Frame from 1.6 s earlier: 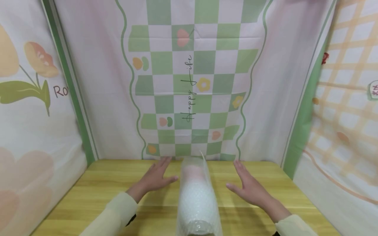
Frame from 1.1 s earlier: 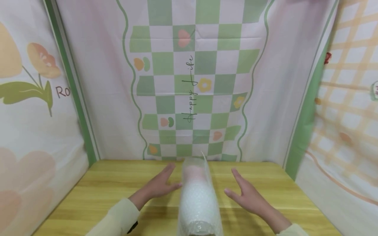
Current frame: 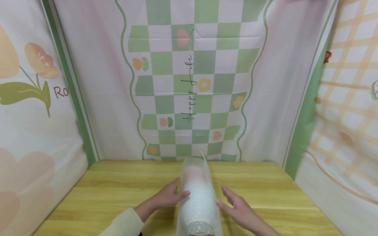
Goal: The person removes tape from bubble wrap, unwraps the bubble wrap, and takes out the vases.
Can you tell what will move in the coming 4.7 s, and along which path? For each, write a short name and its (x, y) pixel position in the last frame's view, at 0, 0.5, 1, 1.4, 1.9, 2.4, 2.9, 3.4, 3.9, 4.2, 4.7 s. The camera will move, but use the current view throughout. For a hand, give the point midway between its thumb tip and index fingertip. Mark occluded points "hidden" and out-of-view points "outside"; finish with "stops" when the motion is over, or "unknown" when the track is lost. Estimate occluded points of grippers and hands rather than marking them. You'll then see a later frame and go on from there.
left hand: (192, 183) (197, 185) (198, 186) (201, 186) stops
right hand: (227, 193) (225, 199) (221, 201) (219, 201) (219, 202) (220, 206) (220, 205) (221, 205) stops

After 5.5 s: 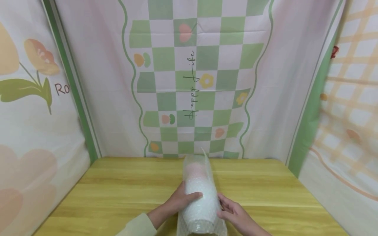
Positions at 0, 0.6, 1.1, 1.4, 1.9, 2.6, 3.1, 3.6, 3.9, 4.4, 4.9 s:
right hand: (226, 201) (228, 198) (226, 190) (222, 186) stops

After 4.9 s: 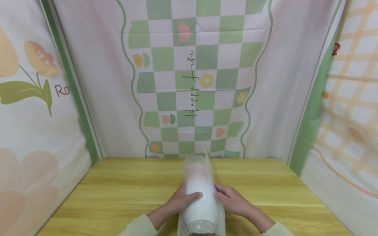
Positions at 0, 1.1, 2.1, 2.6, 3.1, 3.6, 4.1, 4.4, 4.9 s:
right hand: (221, 185) (223, 187) (222, 185) (223, 181) (221, 176) (217, 176) stops

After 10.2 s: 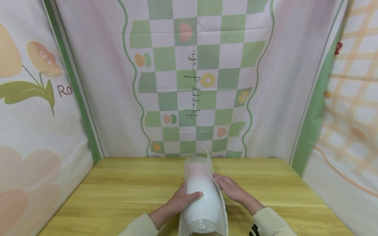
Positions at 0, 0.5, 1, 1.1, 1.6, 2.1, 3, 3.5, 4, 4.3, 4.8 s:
right hand: (222, 175) (222, 174) (222, 170) (222, 169) (221, 166) (217, 165) (216, 167) stops

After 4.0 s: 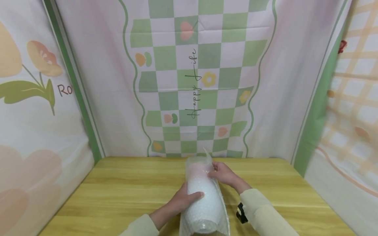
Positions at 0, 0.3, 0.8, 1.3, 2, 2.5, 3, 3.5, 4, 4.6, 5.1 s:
right hand: (217, 168) (217, 167) (215, 169) (216, 169) (219, 173) (217, 172) (217, 171) (217, 169) (220, 168) (225, 169) (228, 171)

